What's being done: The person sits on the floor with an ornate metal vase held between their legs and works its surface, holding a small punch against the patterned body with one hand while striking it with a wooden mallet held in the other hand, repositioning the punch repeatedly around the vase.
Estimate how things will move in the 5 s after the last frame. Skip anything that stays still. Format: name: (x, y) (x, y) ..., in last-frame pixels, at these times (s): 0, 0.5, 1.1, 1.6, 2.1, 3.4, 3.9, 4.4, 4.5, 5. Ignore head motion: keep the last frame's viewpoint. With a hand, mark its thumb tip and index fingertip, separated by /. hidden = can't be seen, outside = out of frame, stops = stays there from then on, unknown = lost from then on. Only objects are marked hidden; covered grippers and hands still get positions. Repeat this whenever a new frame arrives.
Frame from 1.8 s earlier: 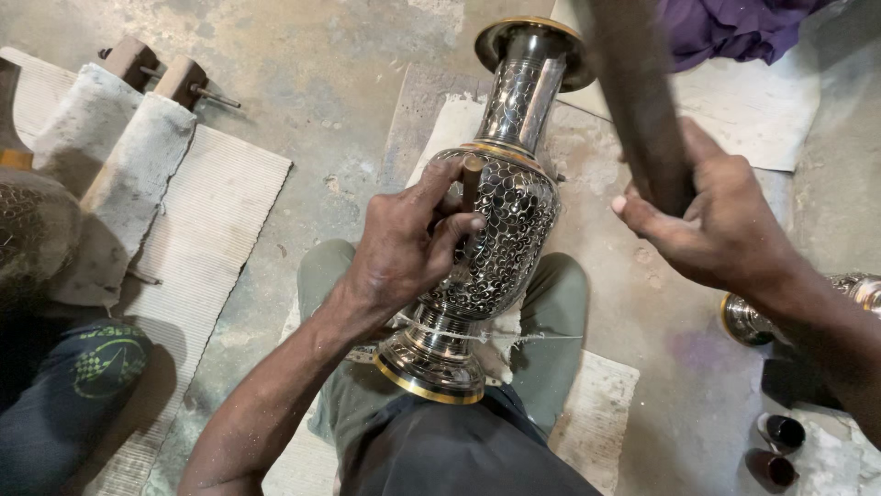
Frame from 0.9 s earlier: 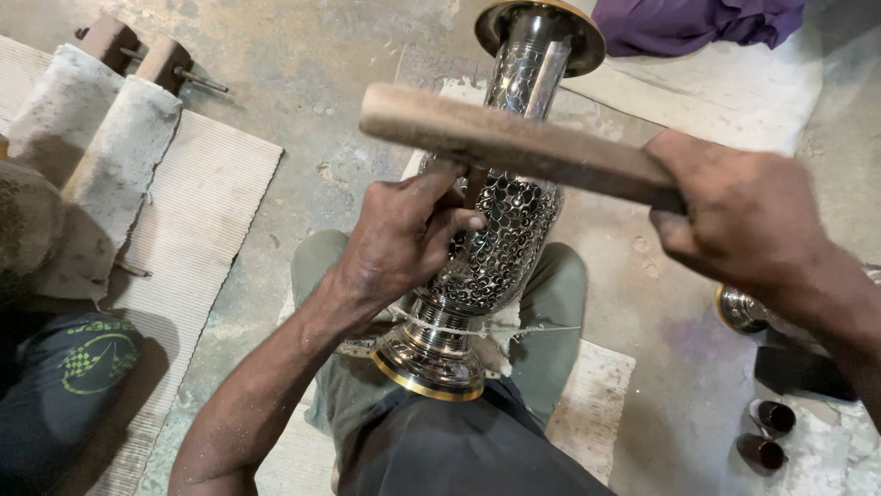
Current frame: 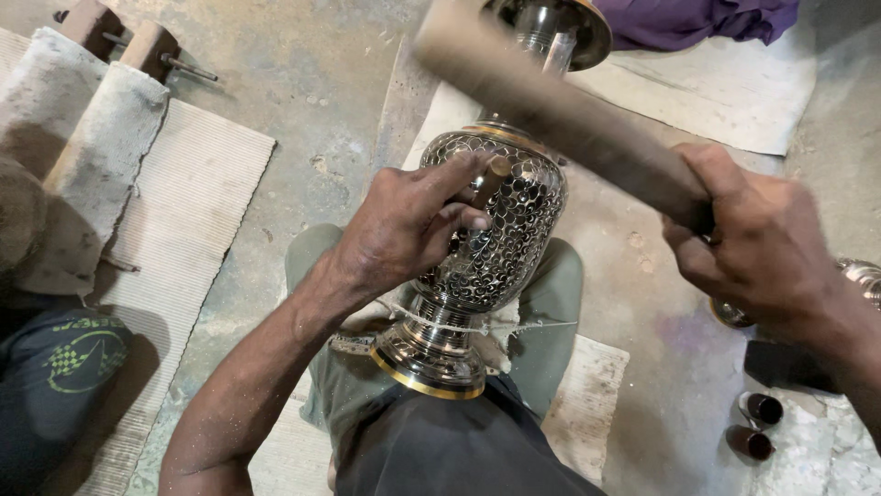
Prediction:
wooden mallet stick: (564, 121) (577, 158) (789, 331) (670, 326) (671, 313) (642, 326) (687, 328) (663, 319) (831, 356) (766, 356)
small metal punch: (489, 187) (485, 186) (547, 251) (557, 252) (563, 255) (556, 264) (545, 261) (545, 262) (549, 263) (550, 269)
left hand: (486, 215)/(494, 164) (496, 210)/(492, 174) (511, 239)/(565, 238) (525, 244)/(581, 242) (531, 240)/(583, 241) (525, 234)/(570, 246) (482, 240)/(556, 247) (509, 244)/(559, 245) (520, 246)/(564, 246) (517, 252)/(560, 249)
right hand: (671, 215)/(675, 158) (704, 232)/(706, 186) (624, 322)/(655, 306) (638, 326)/(665, 309) (653, 337)/(668, 342) (652, 334)/(677, 342) (665, 346)/(696, 343) (708, 333)/(717, 342) (714, 335)/(727, 346) (705, 332)/(723, 333)

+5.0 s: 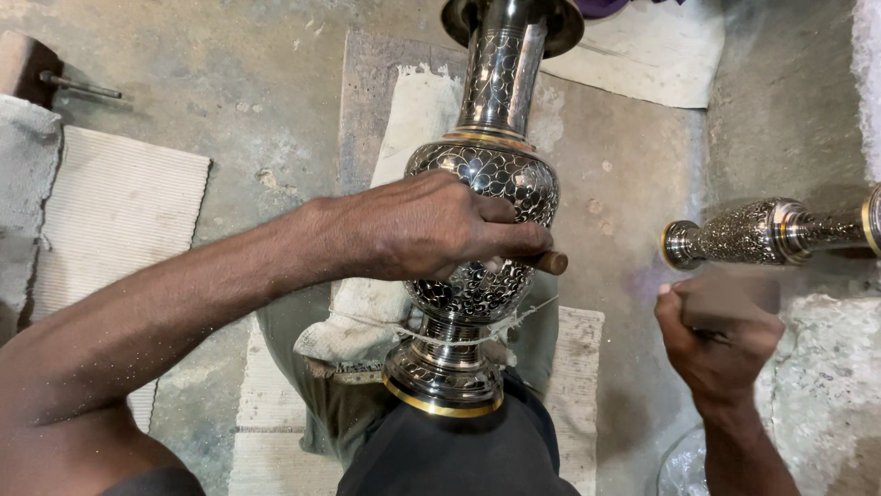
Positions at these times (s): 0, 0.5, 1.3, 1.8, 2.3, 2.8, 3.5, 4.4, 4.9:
wooden mallet stick: (727, 300) (665, 293) (777, 342) (698, 301) (656, 283) (733, 283) (726, 352) (664, 189) (721, 162)
small metal punch: (537, 259) (543, 267) (555, 257) (554, 252) (553, 251) (552, 253) (543, 196) (515, 182) (517, 192)
left hand: (501, 248)/(543, 238) (512, 245)/(567, 253) (513, 245)/(566, 234) (500, 230)/(560, 227) (515, 232)/(557, 228) (522, 241)/(576, 244) (517, 222)/(562, 181) (494, 209)/(530, 168) (485, 220)/(538, 175)
right hand: (672, 287)/(687, 286) (671, 293)/(692, 291) (675, 301)/(691, 307) (663, 306)/(704, 297) (683, 289)/(692, 293) (677, 293)/(689, 294) (666, 297)/(697, 295) (649, 238)/(667, 234) (635, 245)/(650, 231)

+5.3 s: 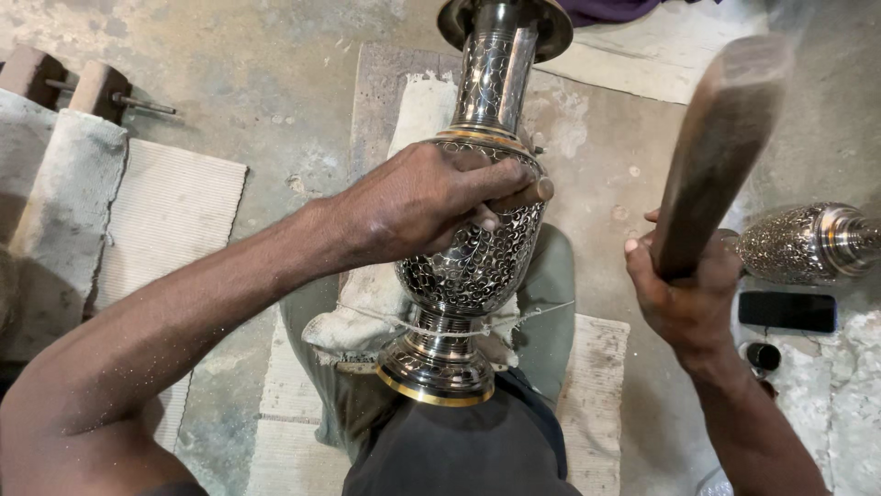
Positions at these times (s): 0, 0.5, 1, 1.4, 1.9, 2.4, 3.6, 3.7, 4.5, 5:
wooden mallet stick: (713, 158) (607, 210) (776, 268) (639, 236) (676, 235) (770, 250) (622, 247) (670, 247) (630, 239) (789, 170)
small metal punch: (523, 197) (510, 202) (540, 211) (543, 211) (550, 216) (555, 221) (542, 212) (554, 214) (543, 205) (525, 183)
left hand: (490, 218)/(535, 182) (482, 223)/(513, 195) (518, 223)/(556, 199) (524, 226)/(562, 199) (527, 208)/(570, 199) (528, 212)/(573, 208) (534, 206)/(561, 192) (532, 213)/(551, 196) (524, 215)/(553, 192) (500, 210)/(540, 165)
right hand: (637, 242)/(658, 226) (650, 246)/(664, 226) (640, 283)/(655, 270) (626, 275)/(646, 265) (629, 273)/(639, 271) (623, 268)/(635, 274) (623, 292)/(640, 285) (639, 286)/(662, 265) (641, 282)/(658, 284) (623, 251)/(639, 237)

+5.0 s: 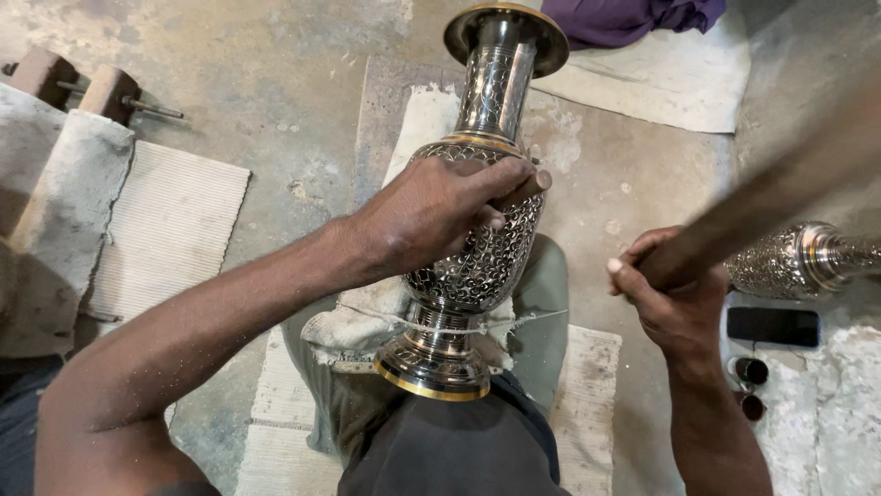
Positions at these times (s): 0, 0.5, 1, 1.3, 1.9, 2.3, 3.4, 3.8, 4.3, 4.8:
wooden mallet stick: (771, 186) (600, 173) (642, 140) (607, 181) (640, 168) (681, 219) (633, 238) (607, 250) (634, 237) (694, 235)
small metal punch: (522, 192) (515, 180) (523, 176) (524, 179) (519, 187) (530, 231) (528, 229) (531, 233) (533, 235) (534, 225)
left hand: (498, 217)/(537, 174) (488, 196)/(527, 151) (487, 198)/(518, 168) (495, 209)/(523, 169) (498, 212)/(533, 171) (502, 251)/(531, 219) (506, 249)/(538, 218) (506, 248)/(546, 221) (509, 246)/(543, 220) (504, 241)/(538, 212)
right hand: (615, 262)/(630, 248) (638, 224)/(644, 196) (630, 234)/(650, 217) (637, 227)/(650, 205) (643, 229)/(651, 206) (628, 277)/(641, 271) (612, 264)/(627, 262) (615, 272)/(632, 251) (616, 274)/(640, 270) (624, 287)/(644, 268)

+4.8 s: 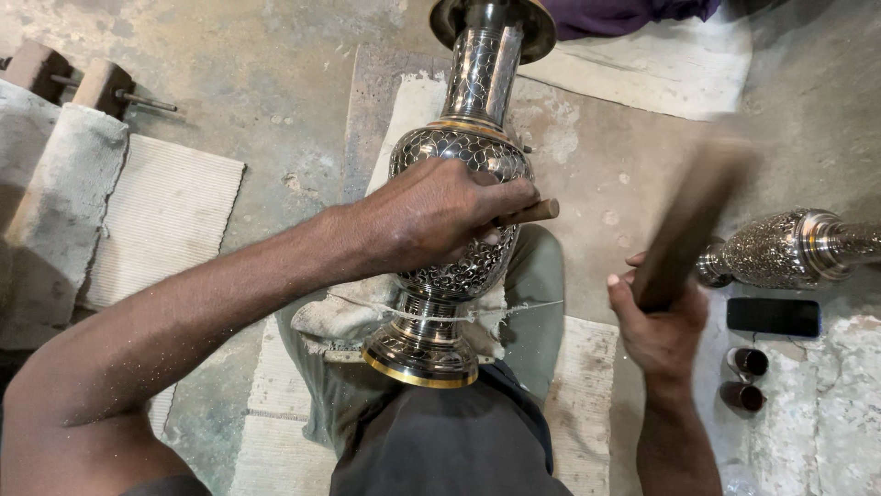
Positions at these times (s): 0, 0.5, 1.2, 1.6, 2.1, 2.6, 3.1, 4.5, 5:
wooden mallet stick: (691, 223) (725, 224) (582, 164) (472, 169) (440, 108) (437, 116) (445, 149) (529, 166) (530, 135)
small metal punch: (527, 214) (381, 155) (417, 215) (415, 222) (408, 213) (405, 215) (404, 216) (409, 229) (418, 244)
left hand: (497, 231)/(531, 201) (411, 183)/(392, 156) (432, 236)/(418, 194) (428, 228)/(409, 193) (428, 225)/(401, 187) (424, 226)/(397, 190) (418, 229)/(394, 188) (425, 241)/(412, 206) (429, 253)/(400, 216)
right hand: (620, 277)/(640, 258) (616, 282)/(650, 247) (616, 233)/(637, 209) (629, 145)/(621, 124) (602, 136)/(582, 92) (614, 150)/(607, 110) (610, 139)/(600, 110) (682, 170)/(681, 138) (667, 207)/(675, 162)

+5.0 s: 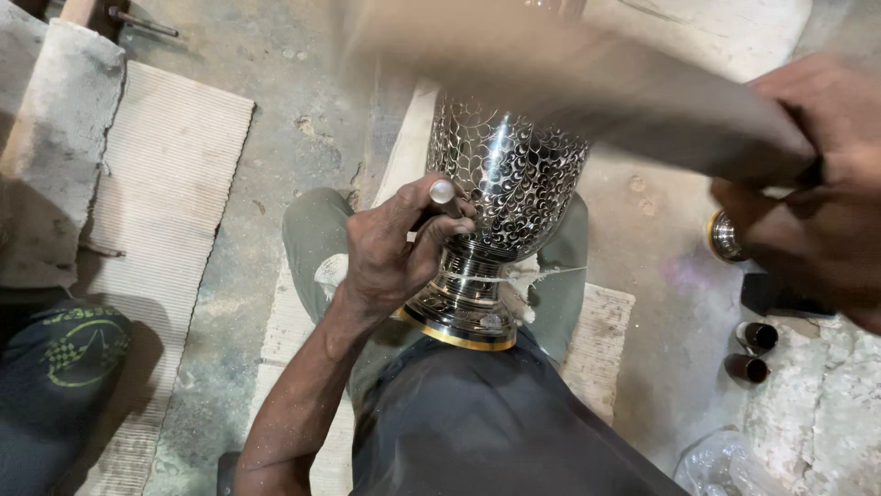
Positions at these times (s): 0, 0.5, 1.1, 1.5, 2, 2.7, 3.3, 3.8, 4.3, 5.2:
wooden mallet stick: (578, 85) (522, 100) (533, 115) (529, 170) (540, 209) (554, 196) (535, 199) (524, 213) (530, 216) (544, 226)
left hand: (457, 211)/(434, 168) (460, 214)/(452, 172) (456, 218)/(433, 167) (449, 211)/(457, 193) (432, 226)/(449, 227) (439, 217)/(450, 210) (422, 221)/(428, 208) (420, 226)/(439, 219) (408, 230)/(421, 226) (414, 219)/(426, 211)
right hand: (722, 174)/(741, 124) (680, 177)/(681, 108) (684, 164)/(676, 114) (698, 172)/(688, 137) (709, 187)/(695, 155) (702, 206)/(707, 158) (682, 195)/(672, 154) (669, 205)/(657, 166) (688, 212)/(666, 177) (705, 225)/(689, 169)

